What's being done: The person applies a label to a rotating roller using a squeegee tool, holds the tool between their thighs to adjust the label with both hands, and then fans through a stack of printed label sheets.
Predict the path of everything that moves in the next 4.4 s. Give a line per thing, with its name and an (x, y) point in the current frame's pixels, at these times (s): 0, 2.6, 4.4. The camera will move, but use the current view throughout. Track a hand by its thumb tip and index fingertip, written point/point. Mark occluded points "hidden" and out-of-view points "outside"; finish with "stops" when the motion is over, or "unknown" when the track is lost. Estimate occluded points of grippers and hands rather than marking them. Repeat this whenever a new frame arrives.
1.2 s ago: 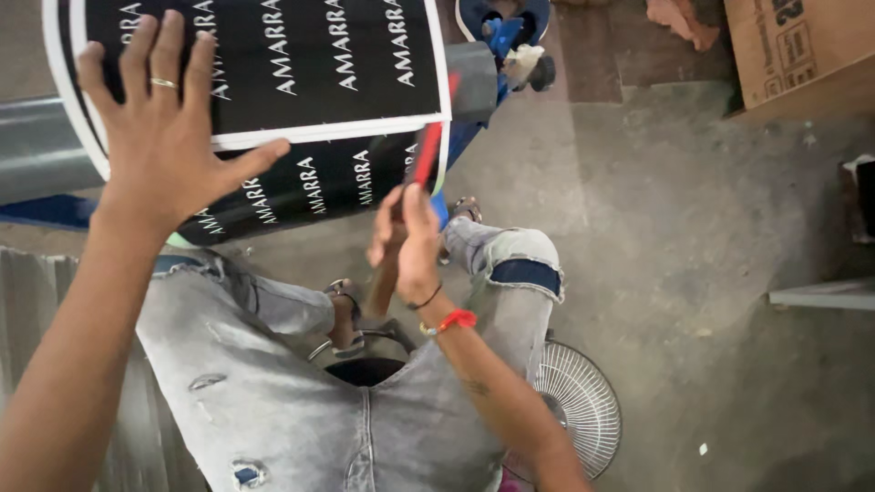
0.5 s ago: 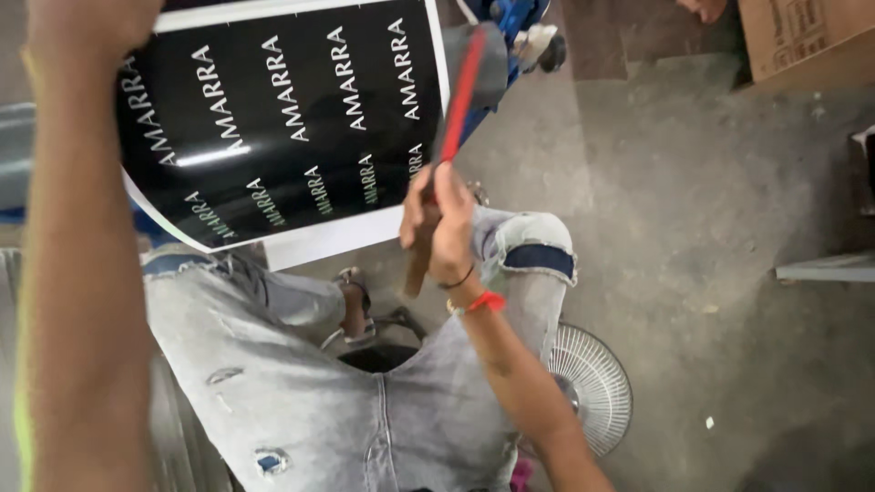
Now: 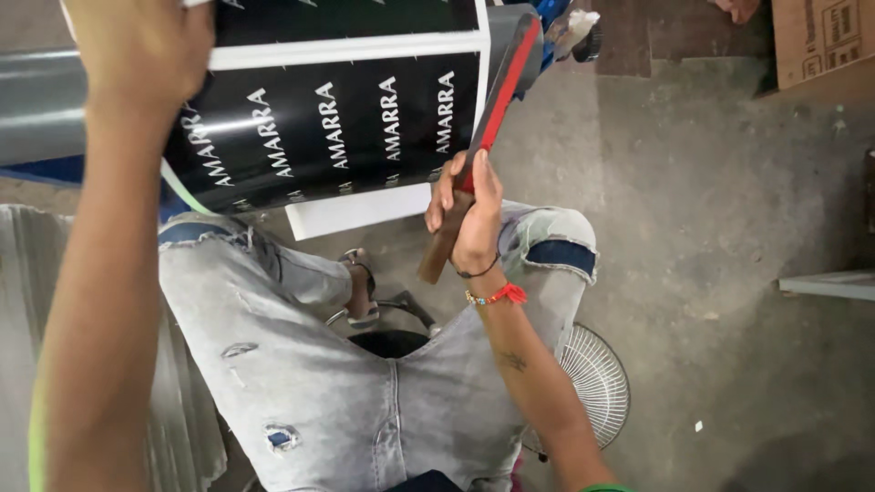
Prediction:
red blade tool with wooden handle: (481, 148) (498, 153) (479, 149)
right hand: (490, 153)/(457, 171) (508, 156)/(473, 173) (485, 156)/(455, 170)

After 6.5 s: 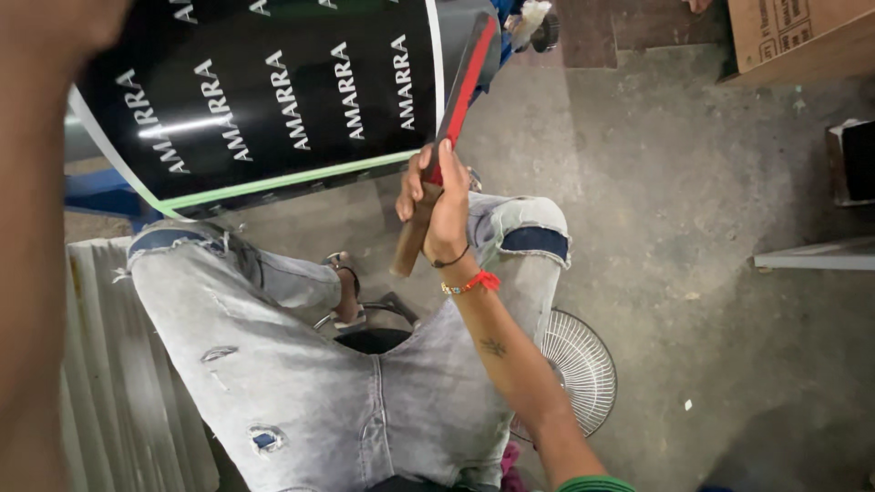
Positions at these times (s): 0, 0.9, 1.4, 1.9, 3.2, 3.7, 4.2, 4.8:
red blade tool with wooden handle: (446, 144) (444, 135) (359, 195) (392, 158) (450, 131) (424, 152) (389, 151) (442, 141)
stack of black AMARRA label sheets: hidden hidden (257, 79) hidden (287, 72) (268, 54) (274, 55) (249, 41)
right hand: (451, 141)/(425, 162) (449, 137)/(423, 159) (355, 192)/(340, 217) (395, 174)/(378, 200) (455, 136)/(427, 157) (422, 146)/(393, 169) (392, 158)/(374, 187) (442, 148)/(418, 172)

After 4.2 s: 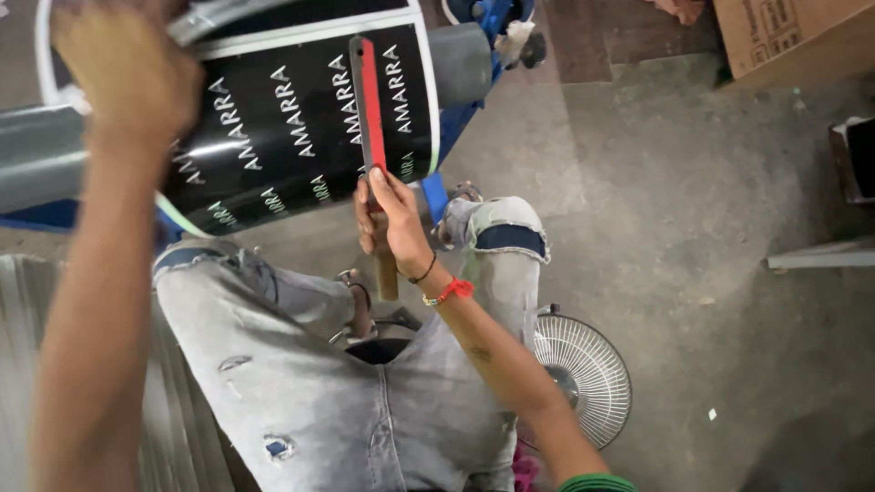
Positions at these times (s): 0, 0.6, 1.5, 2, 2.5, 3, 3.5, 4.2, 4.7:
red blade tool with wooden handle: (375, 161) (424, 149) (437, 146) (362, 170) (445, 86) (441, 118) (454, 142) (403, 172) (421, 209)
stack of black AMARRA label sheets: (267, 82) (242, 71) (261, 80) (245, 84) (243, 94) (236, 99) (239, 100) (246, 93) (249, 90)
left hand: (168, 66)/(168, 27) (161, 107)/(164, 42) (152, 57)/(163, 26) (192, 118)/(189, 45) (204, 127)/(193, 54) (204, 125)/(188, 52) (200, 119)/(196, 51) (217, 130)/(204, 64) (223, 132)/(216, 63)
right hand: (377, 168)/(363, 197) (424, 156)/(404, 180) (441, 142)/(417, 163) (371, 172)/(370, 190) (443, 80)/(455, 90) (457, 106)/(469, 117) (465, 146)/(469, 153) (413, 169)/(395, 137) (434, 198)/(407, 186)

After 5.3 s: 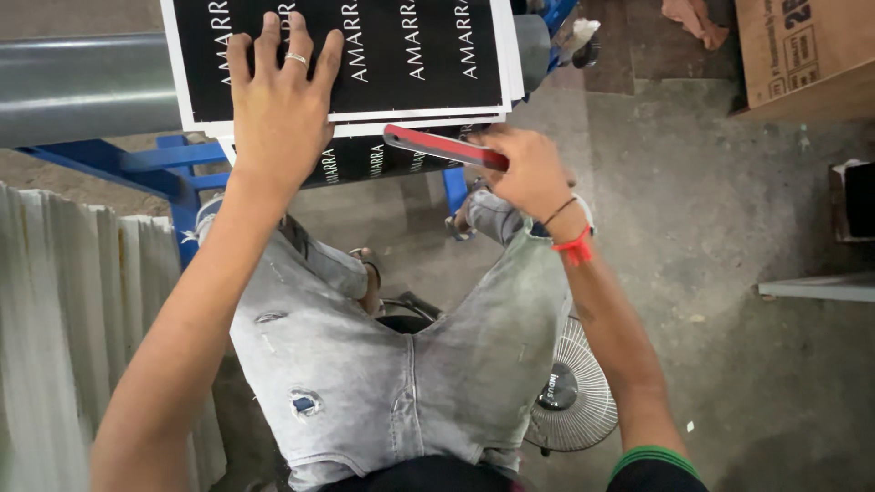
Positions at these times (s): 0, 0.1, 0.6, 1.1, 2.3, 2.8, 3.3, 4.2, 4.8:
red blade tool with wooden handle: (472, 154) (466, 154) (465, 223) (504, 140) (497, 106) (496, 117) (421, 154) (492, 129) (496, 125)
stack of black AMARRA label sheets: (349, 68) (345, 68) (344, 74) (353, 79) (345, 10) (351, 7) (348, 22) (342, 18) (342, 26)
left hand: (312, 102)/(328, 38) (307, 101)/(324, 38) (307, 98)/(321, 37) (354, 149)/(339, 71) (304, 18)/outside (294, 6)/outside (318, 53)/outside (281, 6)/outside (277, 6)/outside
right hand: (484, 169)/(478, 143) (488, 175)/(479, 154) (490, 224)/(464, 207) (456, 185)/(451, 173) (495, 105)/(479, 128) (500, 109)/(490, 103) (426, 140)/(416, 136) (491, 119)/(479, 114) (497, 116)/(485, 111)

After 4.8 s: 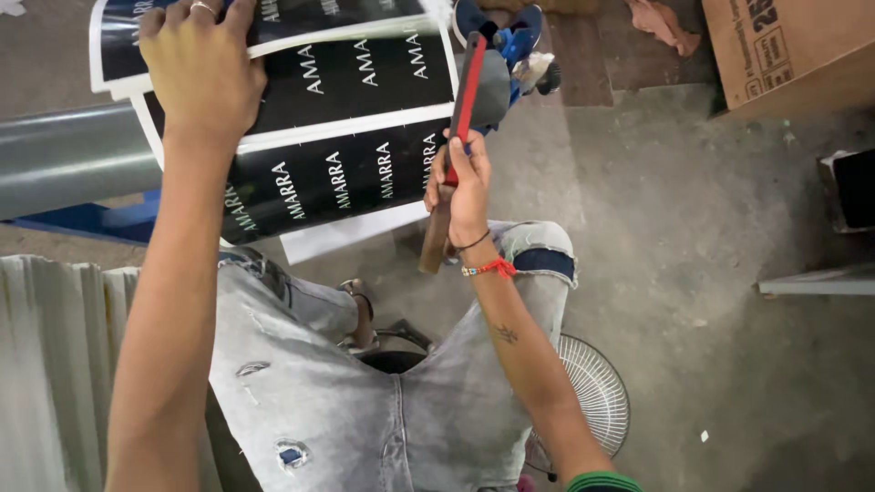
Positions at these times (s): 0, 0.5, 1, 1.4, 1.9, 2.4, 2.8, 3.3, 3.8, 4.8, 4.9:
red blade tool with wooden handle: (457, 148) (465, 148) (469, 145) (478, 147) (482, 146) (483, 146) (465, 154) (371, 202) (394, 172) (463, 157) (464, 156)
stack of black AMARRA label sheets: (294, 68) (293, 64) (305, 64) (295, 78) (290, 76) (298, 65) (292, 65) (264, 65) (285, 56) (295, 69) (291, 70)
left hand: (230, 57)/(237, 9) (248, 88)/(251, 27) (211, 34)/outside (227, 85)/(233, 30) (196, 79)/(207, 33) (201, 50)/(219, 4) (194, 56)/(215, 19) (227, 101)/(221, 37) (186, 40)/outside (180, 63)/(200, 23) (172, 45)/(197, 14)
right hand: (457, 138)/(446, 135) (468, 138)/(456, 136) (473, 134)/(461, 134) (484, 134)/(473, 130) (490, 134)/(478, 129) (487, 133)/(475, 128) (469, 145)/(456, 144) (377, 178)/(365, 180) (392, 172)/(379, 176) (463, 140)/(452, 141) (465, 140)/(454, 141)

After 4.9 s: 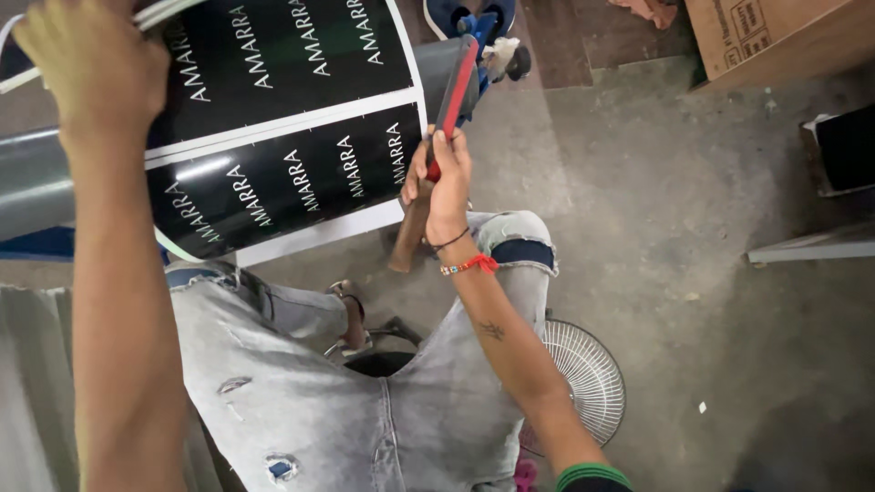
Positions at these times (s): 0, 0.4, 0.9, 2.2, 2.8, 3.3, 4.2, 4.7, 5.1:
red blade tool with wooden handle: (440, 150) (437, 150) (436, 145) (350, 210) (407, 187) (422, 182) (431, 168) (427, 179) (418, 183)
left hand: (122, 60)/(145, 25) (137, 87)/(153, 45) (98, 66)/(116, 10) (227, 145)/(205, 65) (196, 46)/(190, 6) (199, 127)/(189, 53) (192, 82)/(183, 29) (231, 137)/(217, 69) (212, 71)/(199, 9)
right hand: (440, 133)/(429, 135) (440, 134)/(428, 135) (435, 134)/(423, 134) (346, 195)/(334, 198) (402, 167)/(391, 171) (421, 149)/(412, 157) (436, 149)/(419, 154) (437, 157)/(422, 165) (426, 162)/(411, 171)

